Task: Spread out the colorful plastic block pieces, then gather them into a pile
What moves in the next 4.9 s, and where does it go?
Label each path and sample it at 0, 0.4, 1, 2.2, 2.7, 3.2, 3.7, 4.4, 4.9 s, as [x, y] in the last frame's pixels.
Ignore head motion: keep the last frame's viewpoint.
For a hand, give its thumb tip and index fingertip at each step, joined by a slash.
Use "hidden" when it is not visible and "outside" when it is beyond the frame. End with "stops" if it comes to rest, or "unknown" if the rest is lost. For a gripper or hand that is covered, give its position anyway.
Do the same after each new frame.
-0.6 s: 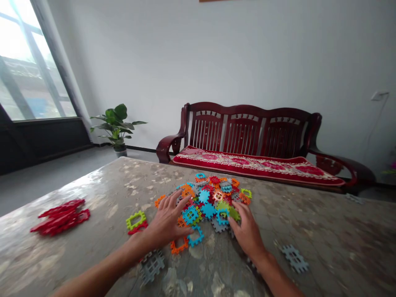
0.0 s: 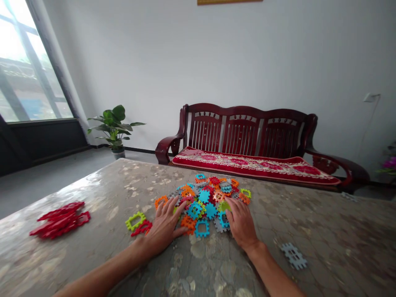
pile of colorful plastic block pieces: [203, 205] [204, 209] [204, 208] [206, 207] [198, 214] [178, 218] [176, 215] [160, 209] [151, 210]
left hand: [186, 226]/[188, 203] [152, 217]/[152, 202] [175, 208]/[173, 195] [204, 174]/[203, 170] [203, 183]/[203, 178] [171, 186]/[173, 181] [144, 262]/[145, 224] [135, 234]/[139, 211] [196, 289]/[213, 256]
right hand: [227, 211]/[223, 200] [260, 227]/[263, 212] [243, 218]/[242, 203] [231, 181]/[229, 177] [217, 186]/[218, 179] [204, 184]/[204, 181] [204, 216]/[209, 202] [181, 204]/[186, 197] [220, 203]/[215, 201]

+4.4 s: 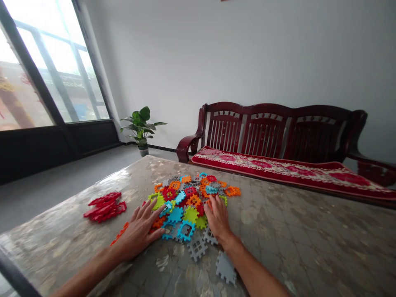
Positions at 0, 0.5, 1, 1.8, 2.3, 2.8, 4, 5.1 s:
pile of colorful plastic block pieces: [186, 206] [181, 207] [179, 204] [175, 204] [171, 205] [174, 206] stops
left hand: [164, 228]/[166, 206] outside/[245, 265] [207, 261]/[222, 249] [232, 188]/[227, 181] [225, 190]/[222, 184] [230, 200]/[227, 191] [253, 226]/[255, 232] [252, 226]/[255, 232]
right hand: [206, 204]/[209, 197] [247, 208]/[241, 204] [252, 206]/[246, 202] [254, 205]/[249, 201] [254, 205]/[250, 202] [255, 210]/[250, 206] [258, 228]/[249, 222] [257, 227]/[249, 221]

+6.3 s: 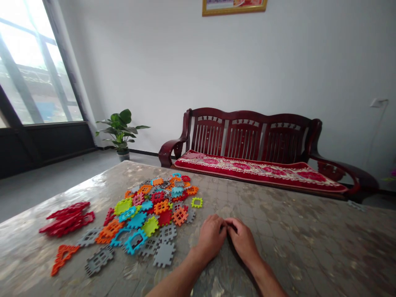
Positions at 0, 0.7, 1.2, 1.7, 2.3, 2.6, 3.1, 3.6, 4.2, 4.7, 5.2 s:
pile of colorful plastic block pieces: [150, 212] [150, 212] [150, 212] [150, 212] [150, 212] [150, 212] [150, 212] [150, 212] [145, 212] [149, 212] [161, 213]
left hand: [223, 227]/[227, 231] [224, 227]/[227, 230] [224, 228]/[227, 231] [224, 228]/[228, 231] [225, 228]/[228, 231] [225, 228]/[228, 231] [223, 228]/[228, 230] [214, 213]/[218, 204] [172, 208]/[169, 197] [193, 211]/[189, 203] [225, 216]/[222, 202]

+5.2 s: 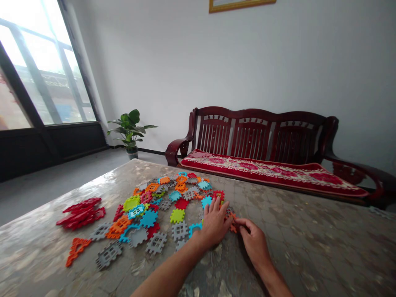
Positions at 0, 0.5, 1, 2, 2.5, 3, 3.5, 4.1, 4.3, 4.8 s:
pile of colorful plastic block pieces: [167, 211] [172, 211] [180, 206] [194, 206] [196, 204] [195, 204] [194, 207] [194, 208] stops
left hand: [232, 218]/[228, 203] [183, 260]/[182, 226] [209, 251]/[211, 219] [239, 204]/[234, 194] [233, 187]/[229, 183] [221, 182]/[215, 181] [224, 184]/[220, 184] [200, 180]/[195, 177] [203, 187]/[199, 182] [202, 204]/[199, 193]
right hand: [240, 225]/[234, 222] [243, 223]/[237, 220] [249, 221]/[244, 216] [254, 219]/[254, 210] [258, 220]/[254, 212] stops

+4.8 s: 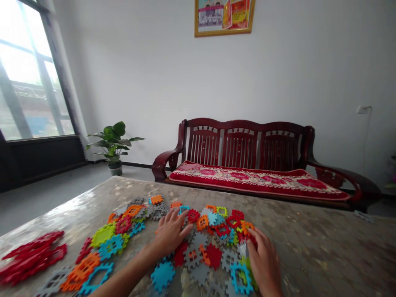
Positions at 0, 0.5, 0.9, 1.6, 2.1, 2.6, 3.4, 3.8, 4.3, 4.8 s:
pile of colorful plastic block pieces: [183, 235] [184, 238] [187, 236] [188, 235] [184, 238] [187, 236] [190, 234] [197, 233] stops
left hand: [190, 226]/[188, 212] [190, 247]/[186, 224] [203, 250]/[200, 230] outside/[233, 254] [225, 249]/[225, 229] unknown
right hand: [250, 240]/[248, 231] [248, 240]/[245, 231] [250, 240]/[246, 232] [253, 239]/[249, 231] [262, 239]/[258, 230] [260, 239]/[255, 231] stops

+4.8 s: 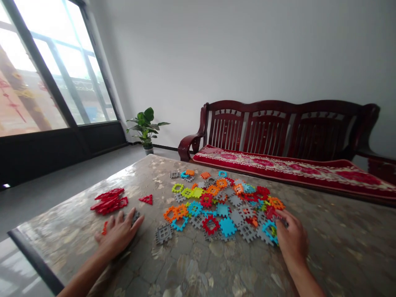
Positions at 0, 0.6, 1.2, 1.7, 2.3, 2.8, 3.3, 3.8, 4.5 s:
pile of colorful plastic block pieces: [222, 205] [226, 204] [232, 204] [232, 203] [231, 200] [232, 202] [229, 202] [232, 204] [237, 204]
left hand: [143, 220]/[140, 209] [193, 228]/[190, 208] [196, 246]/[200, 222] [209, 249]/[214, 224] [220, 224]/[219, 221] [224, 178]/[224, 174] [193, 172]/[186, 171] [198, 181]/[193, 175] [221, 185]/[219, 171]
right hand: [280, 220]/[276, 212] [272, 218]/[268, 210] [217, 260]/[220, 221] [213, 245]/[219, 227] [227, 219]/[230, 225] [251, 206]/[252, 195] [250, 206]/[249, 199] [252, 205]/[247, 202] [254, 205]/[248, 202]

